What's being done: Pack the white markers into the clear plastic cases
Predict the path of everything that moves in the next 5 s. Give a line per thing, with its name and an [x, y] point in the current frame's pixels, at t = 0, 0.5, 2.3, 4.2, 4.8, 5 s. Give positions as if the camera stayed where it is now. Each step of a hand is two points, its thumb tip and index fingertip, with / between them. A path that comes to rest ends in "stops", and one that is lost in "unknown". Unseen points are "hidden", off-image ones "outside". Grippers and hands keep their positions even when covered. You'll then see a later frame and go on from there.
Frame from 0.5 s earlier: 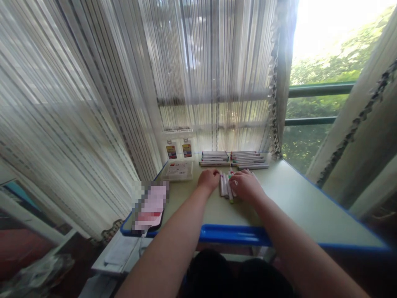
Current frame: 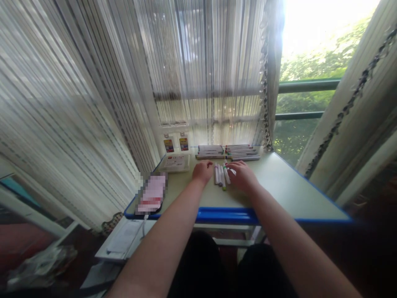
clear plastic hinged case: [175, 163] [175, 163] [180, 166] [212, 151] [209, 157] [213, 158]
right hand: [229, 171]/[225, 169] [231, 172]/[227, 172] [190, 171]/[192, 166] [229, 154]/[227, 143] [238, 147]/[239, 141] [233, 152]/[232, 146]

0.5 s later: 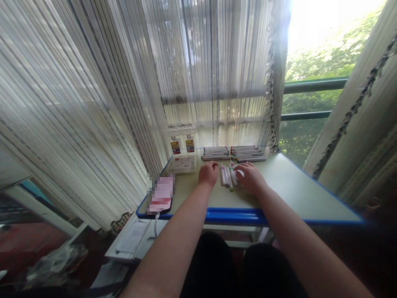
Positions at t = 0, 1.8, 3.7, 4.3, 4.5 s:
clear plastic hinged case: [182, 164] [187, 166] [218, 151] [215, 157] [219, 158]
right hand: [237, 171]/[233, 171] [196, 171]/[198, 166] [235, 153]/[233, 143] [244, 147]/[244, 141] [239, 152]/[237, 146]

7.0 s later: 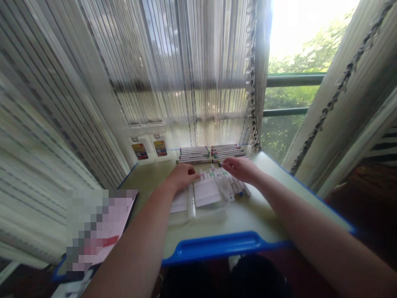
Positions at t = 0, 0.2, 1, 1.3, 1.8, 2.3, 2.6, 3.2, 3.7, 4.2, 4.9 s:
white marker: hidden hidden hidden hidden hidden hidden [233, 172] [216, 190] [219, 192] stops
right hand: [222, 166]/[222, 170] [224, 173]/[220, 174] [226, 174]/[223, 172] [223, 179]/[227, 178] [222, 179]/[227, 180] [222, 177]/[230, 181] [228, 162]/[236, 168] [217, 183]/[223, 186] [215, 181]/[214, 181] [218, 181]/[217, 180] [226, 169]/[225, 168]

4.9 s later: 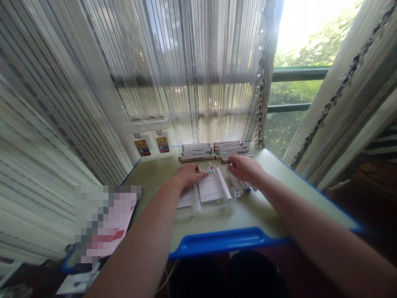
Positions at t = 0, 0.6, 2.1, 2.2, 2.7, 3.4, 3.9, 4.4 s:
right hand: [229, 165]/[227, 164] [231, 172]/[228, 167] [216, 175]/[212, 175] [216, 176]/[213, 176] [217, 182]/[214, 177] [214, 186]/[219, 182] [217, 175]/[218, 176] [219, 177]/[212, 172]

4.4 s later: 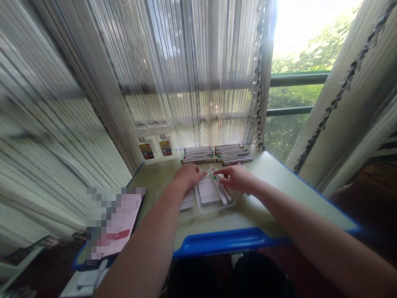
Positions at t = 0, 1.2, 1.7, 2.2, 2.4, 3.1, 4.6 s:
white marker: [226, 189] [225, 183] [228, 171] [225, 171] [222, 187] [221, 193] [222, 191]
white marker with green cap: [221, 190] [221, 190] [221, 190] [221, 190] [221, 190] [217, 200] [218, 194]
right hand: [220, 179]/[214, 174] [220, 177]/[217, 173] [224, 165]/[217, 164] [224, 162]/[220, 149] [221, 170]/[215, 158] [211, 192]/[207, 185] [224, 176]/[218, 180]

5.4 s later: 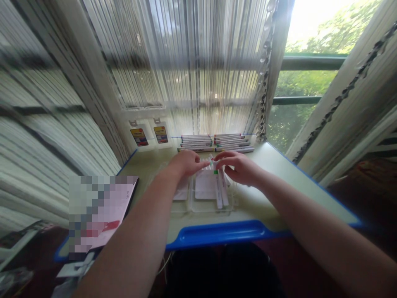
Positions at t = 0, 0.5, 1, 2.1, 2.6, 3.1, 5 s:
clear plastic hinged case: [190, 188] [190, 187] [191, 185] [191, 184] [191, 181] [188, 176] hidden
white marker: [223, 186] [222, 183] [222, 182] [225, 184] [227, 175] [227, 172] [213, 155]
left hand: [211, 163]/[197, 170] [208, 162]/[197, 168] [207, 161]/[195, 167] [207, 157]/[195, 163] [205, 155]/[194, 161] [197, 148]/[187, 156] unknown
right hand: [226, 167]/[216, 172] [219, 166]/[214, 163] [220, 164]/[215, 160] [217, 166]/[215, 159] [223, 158]/[225, 154] [228, 152]/[227, 151] [226, 155]/[222, 154]

